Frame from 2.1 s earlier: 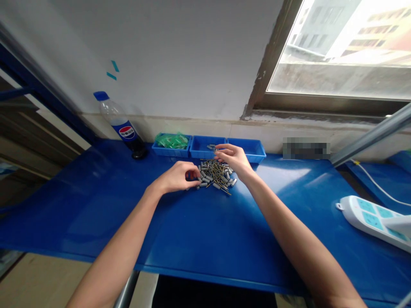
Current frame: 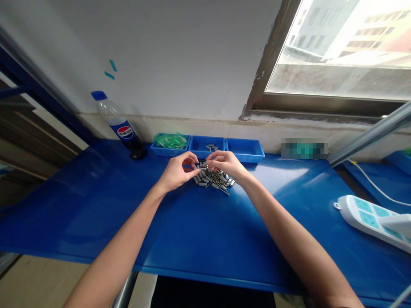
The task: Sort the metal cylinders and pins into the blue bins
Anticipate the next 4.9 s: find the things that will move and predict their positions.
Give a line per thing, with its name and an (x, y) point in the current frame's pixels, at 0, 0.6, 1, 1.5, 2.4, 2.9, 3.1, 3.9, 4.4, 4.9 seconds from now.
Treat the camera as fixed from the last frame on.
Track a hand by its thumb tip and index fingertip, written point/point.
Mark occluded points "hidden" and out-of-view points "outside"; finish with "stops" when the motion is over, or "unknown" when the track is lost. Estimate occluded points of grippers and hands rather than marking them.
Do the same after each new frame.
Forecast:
small gray metal cylinder: (202, 166) (211, 150) hidden hidden hidden hidden hidden hidden hidden hidden
small gray metal cylinder: hidden (193, 175) (193, 166) (204, 163) hidden hidden hidden hidden hidden hidden
small gray metal cylinder: hidden hidden hidden hidden hidden (194, 174) (193, 171) (205, 163) (210, 147) hidden
left hand: (202, 172)/(200, 164) (193, 179)/(195, 177) (192, 169)/(197, 166) (206, 168)/(200, 160) (200, 177)/(200, 176) (195, 178)/(198, 172) (192, 177)/(199, 171) (206, 168)/(201, 163) (197, 172)/(202, 169) (195, 169)/(199, 167)
right hand: (207, 162)/(207, 161) (214, 154)/(212, 151) (212, 159)/(209, 156) (206, 165)/(204, 162) (216, 153)/(214, 150) (215, 155)/(213, 152) (215, 156)/(212, 153) (203, 164)/(204, 163) (213, 155)/(212, 147) (213, 156)/(211, 154)

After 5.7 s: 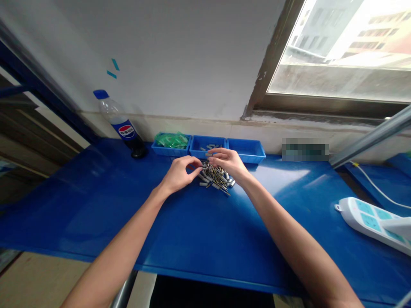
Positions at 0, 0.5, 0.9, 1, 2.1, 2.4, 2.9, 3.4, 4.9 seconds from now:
small gray metal cylinder: hidden (200, 175) (204, 162) (204, 164) hidden hidden hidden hidden hidden
thin metal pin: hidden hidden hidden hidden hidden (201, 161) (209, 162) (238, 147) hidden
left hand: (202, 169)/(202, 167) (200, 176)/(201, 176) (205, 168)/(201, 161) (206, 169)/(202, 159) (198, 169)/(203, 169) (201, 164)/(203, 158) (207, 167)/(208, 160) (205, 166)/(212, 166) (199, 163)/(206, 162)
right hand: (208, 160)/(207, 154) (214, 155)/(211, 150) (209, 161)/(206, 160) (206, 163)/(204, 162) (215, 156)/(212, 150) (213, 158)/(210, 154) (210, 164)/(210, 164) (238, 146)/(237, 144) (234, 147)/(232, 147)

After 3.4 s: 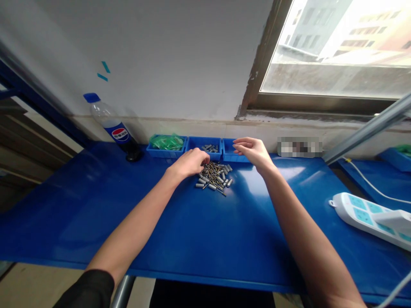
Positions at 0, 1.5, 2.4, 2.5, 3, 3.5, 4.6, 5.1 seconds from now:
thin metal pin: hidden hidden (216, 157) (216, 156) (227, 148) hidden hidden hidden
left hand: (201, 167)/(208, 167) (196, 164)/(202, 163) (215, 161)/(214, 154) (216, 159)/(214, 154) (206, 166)/(209, 162) (201, 163)/(206, 162) (205, 160)/(210, 157) (199, 165)/(206, 165)
right hand: (233, 146)/(232, 144) (229, 148)/(227, 147) (217, 158)/(217, 157) (218, 156)/(219, 157) (226, 150)/(227, 146) (225, 151)/(224, 148) (222, 154)/(223, 153) (219, 158)/(219, 157)

